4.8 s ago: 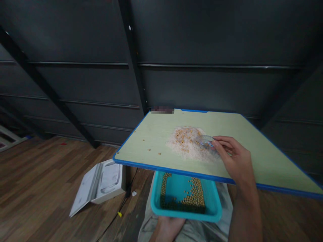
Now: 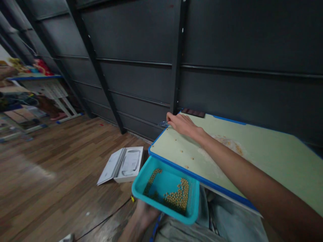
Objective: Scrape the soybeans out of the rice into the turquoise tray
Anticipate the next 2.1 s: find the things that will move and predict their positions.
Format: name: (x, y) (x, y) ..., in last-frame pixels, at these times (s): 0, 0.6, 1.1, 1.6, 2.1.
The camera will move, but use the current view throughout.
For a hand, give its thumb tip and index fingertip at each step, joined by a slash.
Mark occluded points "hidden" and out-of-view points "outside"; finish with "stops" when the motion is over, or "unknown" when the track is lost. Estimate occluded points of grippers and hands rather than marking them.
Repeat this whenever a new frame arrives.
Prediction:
turquoise plastic tray: (167, 188) (163, 183) (180, 192) (187, 194) (187, 192)
clear plastic protractor: (165, 124) (169, 133) (173, 143) (173, 140) (182, 148)
left hand: (157, 181)/(162, 177) (151, 177)/(161, 175) (163, 182)/(179, 180) (169, 181)/(185, 179) (171, 182)/(184, 180)
right hand: (170, 122)/(168, 121) (163, 144)/(162, 143) (180, 141)/(180, 140) (179, 138)/(179, 137) (188, 146)/(188, 146)

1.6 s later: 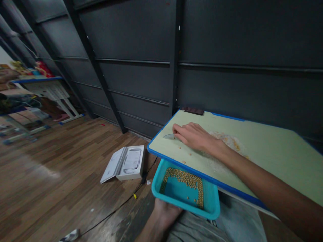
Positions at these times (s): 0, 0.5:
clear plastic protractor: (171, 136) (179, 144)
right hand: (177, 135)/(177, 134) (185, 142)/(185, 142)

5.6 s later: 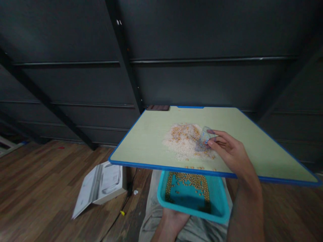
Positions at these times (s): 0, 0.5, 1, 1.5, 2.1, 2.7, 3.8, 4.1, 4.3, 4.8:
clear plastic protractor: (204, 139) (206, 141) (196, 150) (192, 155) (192, 158) (192, 161) (200, 147) (209, 145) (208, 146) (204, 152)
left hand: (179, 183)/(184, 173) (179, 182)/(185, 175) (178, 180)/(185, 175) (179, 179)/(184, 171) (178, 176)/(186, 168) (178, 176)/(188, 169) (178, 182)/(185, 177) (184, 188)/(185, 179) (179, 183)/(186, 177) (191, 200)/(187, 187)
right hand: (209, 142)/(208, 133) (211, 143)/(209, 132) (202, 148)/(195, 142) (197, 152)/(189, 148) (196, 155)/(188, 152) (197, 157)/(188, 155) (209, 148)/(203, 142) (217, 146)/(213, 141) (214, 148)/(210, 143) (211, 151)/(204, 147)

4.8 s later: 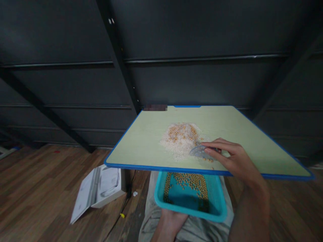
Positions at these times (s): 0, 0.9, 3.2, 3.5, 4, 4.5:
clear plastic protractor: (200, 152) (199, 157) (216, 132) (214, 138) (206, 143) (203, 144)
left hand: (189, 200)/(185, 187) (183, 188)/(185, 180) (191, 201)/(190, 190) (190, 203)/(190, 193) (192, 201)/(190, 190) (191, 200)/(189, 189)
right hand: (207, 151)/(200, 146) (205, 155)/(197, 149) (221, 134)/(228, 129) (218, 136)/(218, 129) (209, 140)/(208, 134) (206, 141)/(203, 135)

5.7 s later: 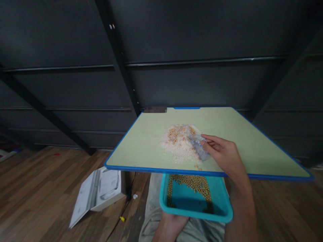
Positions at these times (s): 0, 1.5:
clear plastic protractor: (200, 147) (191, 153)
right hand: (202, 143)/(200, 136) (195, 150)/(189, 145)

